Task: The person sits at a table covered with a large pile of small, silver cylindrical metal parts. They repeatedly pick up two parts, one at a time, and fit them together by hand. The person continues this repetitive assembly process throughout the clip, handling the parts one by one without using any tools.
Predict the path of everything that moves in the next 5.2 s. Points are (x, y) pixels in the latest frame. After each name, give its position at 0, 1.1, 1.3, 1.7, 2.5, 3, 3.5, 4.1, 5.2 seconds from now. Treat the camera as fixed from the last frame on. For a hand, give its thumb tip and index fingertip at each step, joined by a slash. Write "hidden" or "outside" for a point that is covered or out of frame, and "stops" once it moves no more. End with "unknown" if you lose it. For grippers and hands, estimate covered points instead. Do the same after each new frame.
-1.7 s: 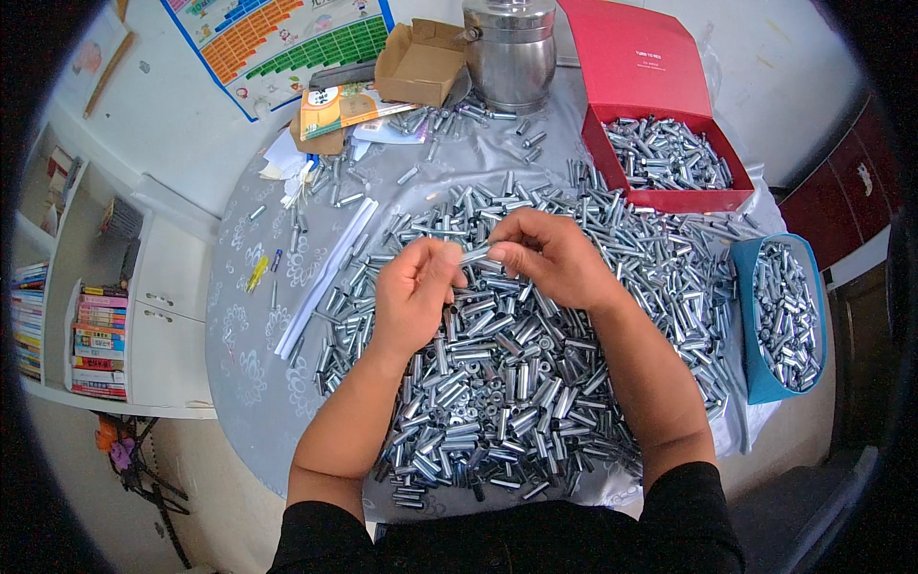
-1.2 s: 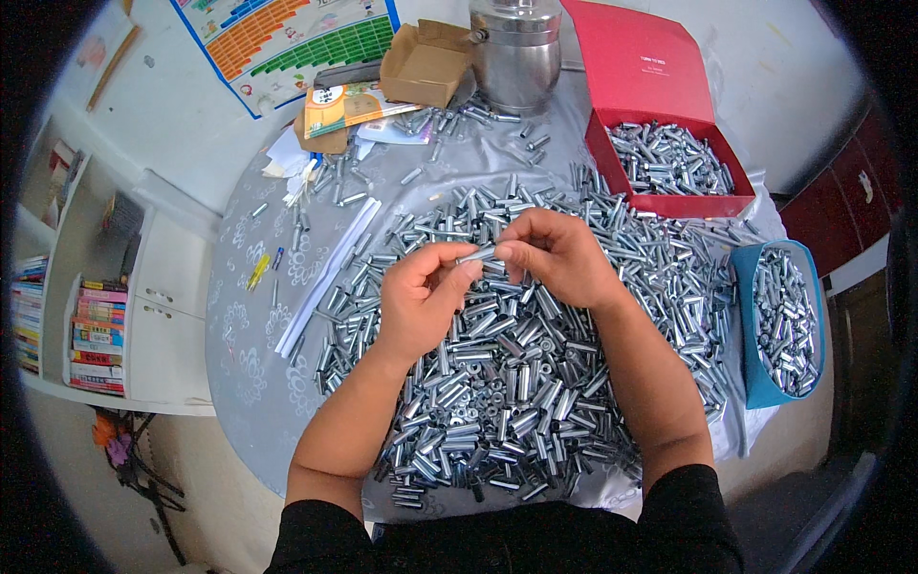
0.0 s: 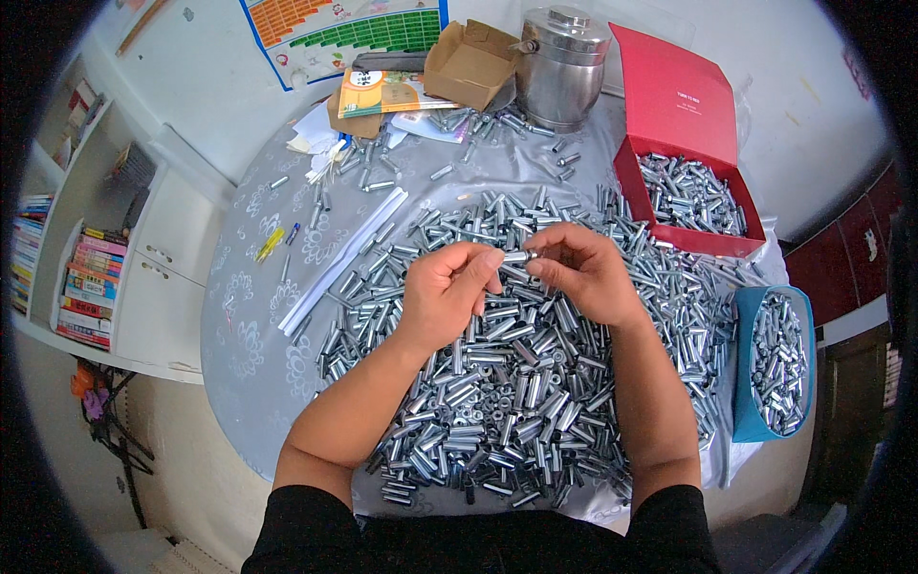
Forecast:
left hand: (492, 256)/(500, 263) (491, 254)/(500, 247) (490, 255)/(499, 248) (489, 252)/(498, 245) (494, 257)/(494, 249) (485, 255)/(488, 246) (495, 261)/(494, 252) (499, 376)/(521, 369) (523, 330)/(523, 312)
right hand: (532, 266)/(528, 248) (531, 264)/(529, 245) (530, 267)/(529, 248) (530, 274)/(523, 247) (531, 270)/(530, 245) (536, 264)/(533, 242) (531, 264)/(526, 244) (584, 215)/(564, 214) (570, 220)/(555, 230)

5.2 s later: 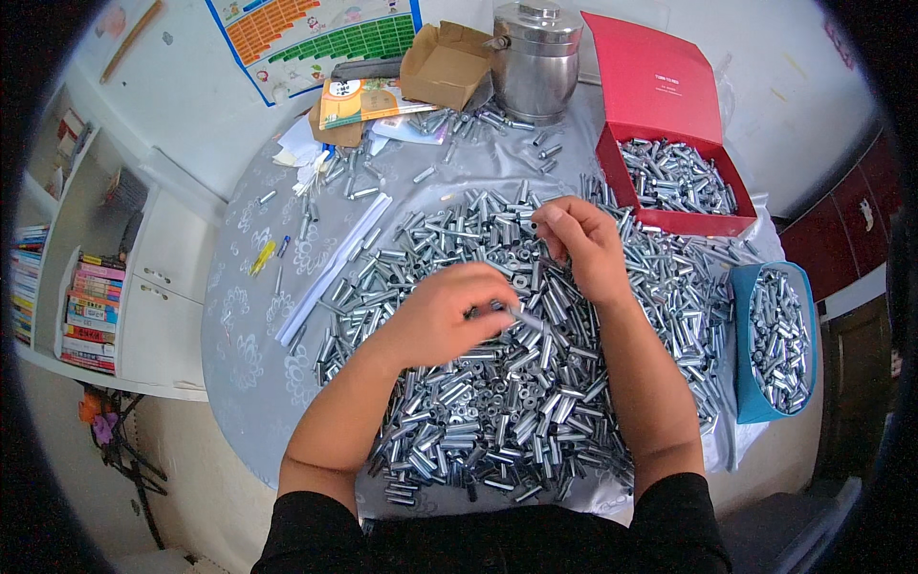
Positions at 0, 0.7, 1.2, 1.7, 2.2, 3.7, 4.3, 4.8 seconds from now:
silver sleeve anchor bolt: (524, 317) (496, 253) (492, 250) (492, 249) (491, 246) hidden hidden hidden
silver sleeve anchor bolt: hidden hidden hidden hidden hidden hidden (517, 389) (490, 258)
left hand: (509, 325)/(509, 307) (479, 258)/(480, 258) (470, 252)/(474, 257) (470, 253)/(472, 255) (468, 249)/(471, 253) (443, 257)/(454, 252) (505, 389)/(521, 377) (483, 275)/(484, 255)
right hand: (549, 212)/(535, 222) (514, 259)/(511, 244) (514, 256)/(512, 240) (515, 249)/(511, 241) (514, 250)/(511, 239) (533, 238)/(525, 222) (549, 213)/(533, 211) (513, 249)/(524, 267)

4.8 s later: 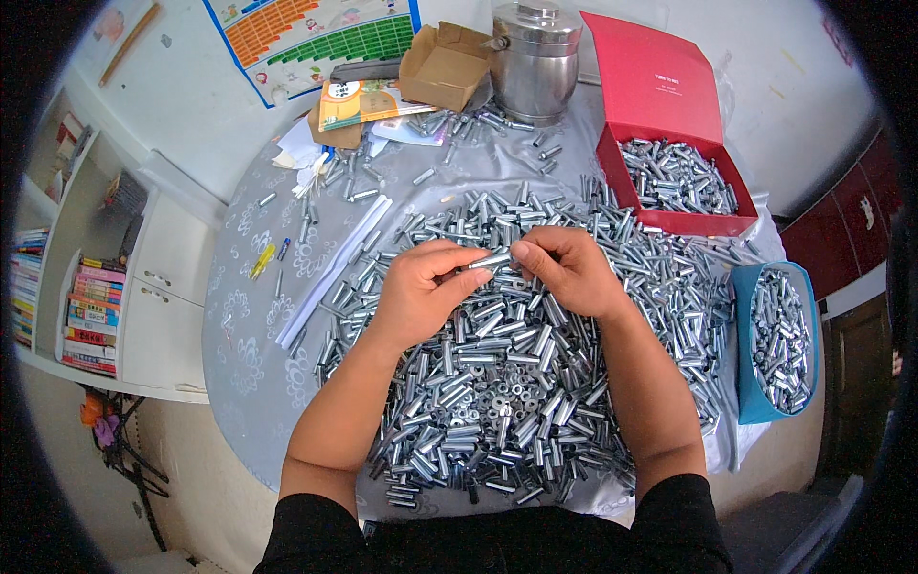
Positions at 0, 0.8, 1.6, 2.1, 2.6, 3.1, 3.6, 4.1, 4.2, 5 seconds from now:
left hand: (483, 277)/(484, 257) (479, 263)/(477, 261) (472, 258)/(477, 270) (471, 254)/(476, 273) (468, 251)/(475, 273) (465, 250)/(469, 278) (465, 250)/(470, 279) (480, 267)/(484, 256) (474, 260)/(480, 254) (555, 374)/(574, 357)
right hand: (514, 251)/(524, 269) (513, 262)/(509, 246) (513, 262)/(508, 246) (513, 264)/(509, 249) (510, 264)/(508, 246) (508, 269)/(505, 249) (509, 270)/(504, 250) (508, 265)/(504, 248) (513, 259)/(511, 248) (577, 190)/(547, 201)

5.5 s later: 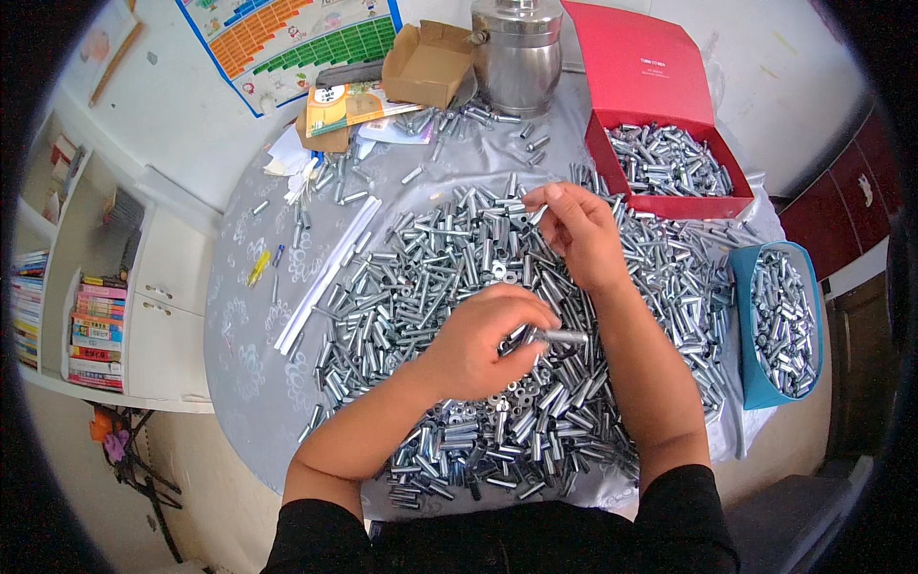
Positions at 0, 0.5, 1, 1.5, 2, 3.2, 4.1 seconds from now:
silver sleeve anchor bolt: (556, 336) (480, 244) (492, 249) (489, 254) (480, 249) stops
left hand: (537, 348)/(543, 326) (467, 258)/(471, 235) (471, 260)/(481, 247) (470, 259)/(469, 266) (458, 254)/(464, 262) (449, 253)/(455, 257) (450, 255)/(455, 262)
right hand: (552, 186)/(529, 204) (502, 242)/(509, 253) (512, 243)/(524, 266) (508, 245)/(524, 270) (503, 250)/(507, 270) (500, 250)/(498, 256) (503, 247)/(501, 254)

